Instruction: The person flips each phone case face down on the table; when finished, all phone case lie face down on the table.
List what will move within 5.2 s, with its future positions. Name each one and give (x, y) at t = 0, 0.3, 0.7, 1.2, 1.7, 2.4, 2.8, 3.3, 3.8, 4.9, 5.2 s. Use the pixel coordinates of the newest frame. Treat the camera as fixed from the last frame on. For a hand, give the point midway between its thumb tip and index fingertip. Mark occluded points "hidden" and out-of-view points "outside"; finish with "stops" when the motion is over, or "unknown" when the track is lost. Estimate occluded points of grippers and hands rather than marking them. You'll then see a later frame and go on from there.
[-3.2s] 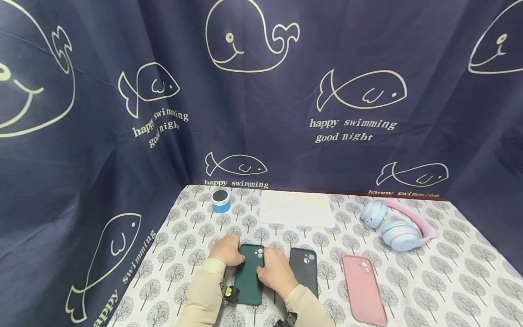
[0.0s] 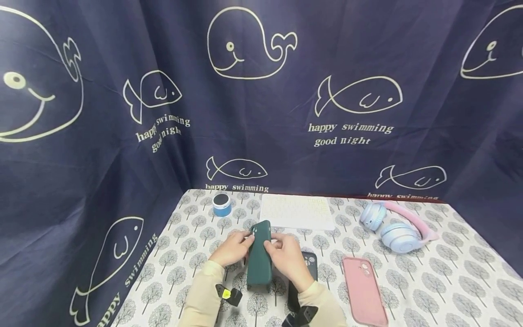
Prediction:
dark green phone case: (260, 253) (257, 250) (254, 260) (252, 266) stops
left hand: (257, 236) (254, 234) (252, 246) (251, 255) (252, 256) (293, 251) (300, 272) (295, 264) (300, 255) (312, 257) (312, 255)
right hand: (271, 240) (271, 240) (268, 251) (266, 262) (267, 263) (323, 257) (319, 270) (321, 269) (321, 268) (314, 272) (315, 268)

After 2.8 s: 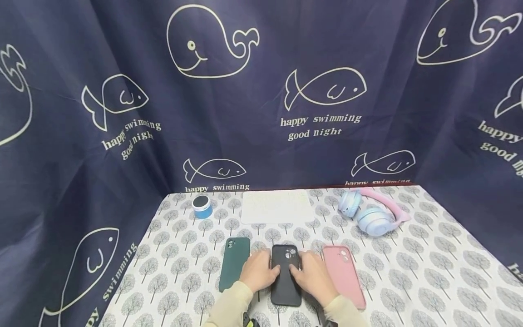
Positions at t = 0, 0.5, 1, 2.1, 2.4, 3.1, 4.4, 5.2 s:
left hand: (281, 265) (277, 258) (280, 248) (291, 249) (291, 248) (284, 257) (283, 264) (282, 268)

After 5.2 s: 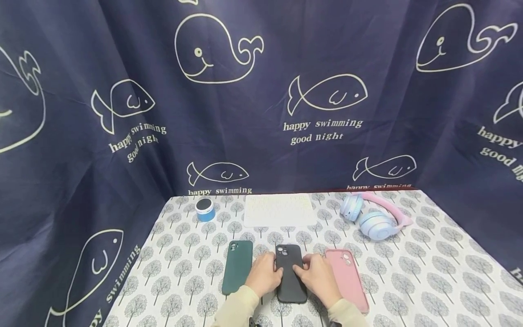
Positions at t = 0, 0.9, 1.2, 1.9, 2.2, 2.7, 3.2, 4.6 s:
pink phone case: (347, 280) (346, 279) (346, 278) (341, 272) (338, 271) (335, 272) (336, 272) (342, 267)
left hand: (285, 270) (336, 275) (339, 278) (337, 266) (339, 261) (342, 263) (345, 265) (337, 270)
right hand: (302, 267) (358, 259) (361, 265) (358, 265) (353, 264) (340, 264) (339, 262) (353, 259)

